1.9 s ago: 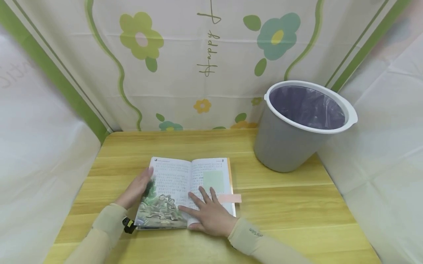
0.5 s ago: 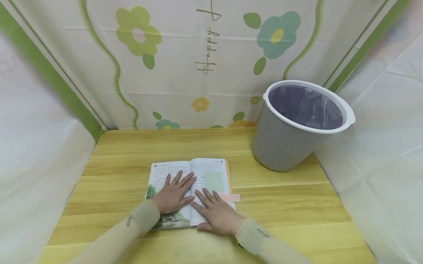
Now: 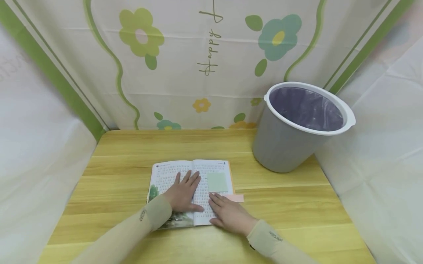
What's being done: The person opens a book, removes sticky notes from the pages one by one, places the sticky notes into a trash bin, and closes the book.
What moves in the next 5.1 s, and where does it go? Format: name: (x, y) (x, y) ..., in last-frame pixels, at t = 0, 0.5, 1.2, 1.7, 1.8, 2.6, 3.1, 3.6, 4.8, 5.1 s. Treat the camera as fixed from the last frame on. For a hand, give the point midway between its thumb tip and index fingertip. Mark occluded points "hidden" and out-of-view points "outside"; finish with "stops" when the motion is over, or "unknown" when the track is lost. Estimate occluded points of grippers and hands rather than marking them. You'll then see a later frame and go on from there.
right hand: (209, 213) (211, 214) (213, 209) (214, 192) (212, 192) (211, 190) (208, 189) (209, 187) (211, 184) (213, 183)

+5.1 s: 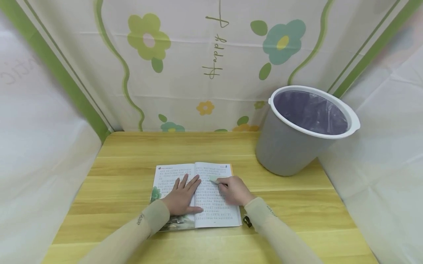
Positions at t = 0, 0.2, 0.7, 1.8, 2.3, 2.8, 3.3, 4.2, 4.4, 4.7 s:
green square sticky note: (217, 180) (218, 180) (218, 180) (220, 178) (220, 177) (222, 177) (223, 176) (226, 172) (228, 171) (230, 171)
right hand: (216, 184) (217, 184) (220, 186) (222, 182) (224, 181) (225, 180) (226, 178) (230, 172) (232, 171) (234, 170)

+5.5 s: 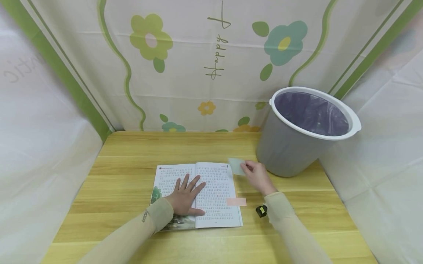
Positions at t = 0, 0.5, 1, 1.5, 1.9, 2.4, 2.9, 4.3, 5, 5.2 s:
green square sticky note: (237, 166) (245, 157) (270, 133) (305, 109) (311, 103) (306, 110) (301, 116) hidden hidden hidden
right hand: (242, 169) (250, 157) (278, 136) (316, 111) (324, 106) (320, 111) (314, 114) (302, 119) (263, 166) (257, 174)

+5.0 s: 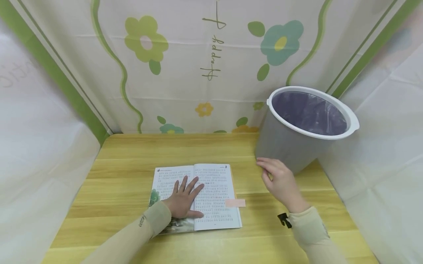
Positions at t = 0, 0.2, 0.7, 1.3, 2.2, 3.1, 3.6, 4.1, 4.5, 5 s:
right hand: (261, 167) (255, 175) (242, 188) (235, 195) (227, 206) stops

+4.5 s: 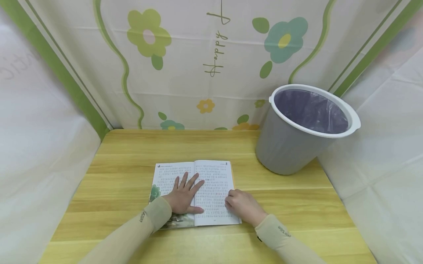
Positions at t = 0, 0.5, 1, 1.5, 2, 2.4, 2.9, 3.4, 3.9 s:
pink sticky note strip: hidden hidden (230, 199) (231, 198) (232, 196) (234, 194) (238, 190) (260, 156) (307, 104)
right hand: (227, 205) (228, 205) (228, 204) (229, 201) (232, 200) (235, 197) (241, 189) (263, 161) (310, 107)

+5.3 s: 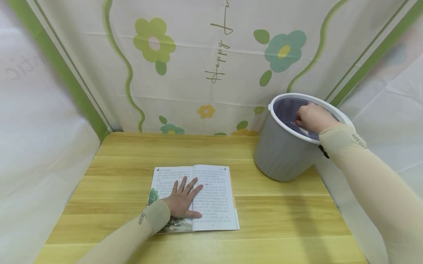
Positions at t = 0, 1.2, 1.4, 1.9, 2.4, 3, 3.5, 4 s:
illustrated paperback book: (193, 198) (193, 198) (193, 198) (201, 197) (207, 197) (213, 197) (213, 196) (200, 195)
right hand: (299, 123) (306, 107) (282, 136) (245, 181) (241, 192) (246, 189) (236, 183) (213, 186)

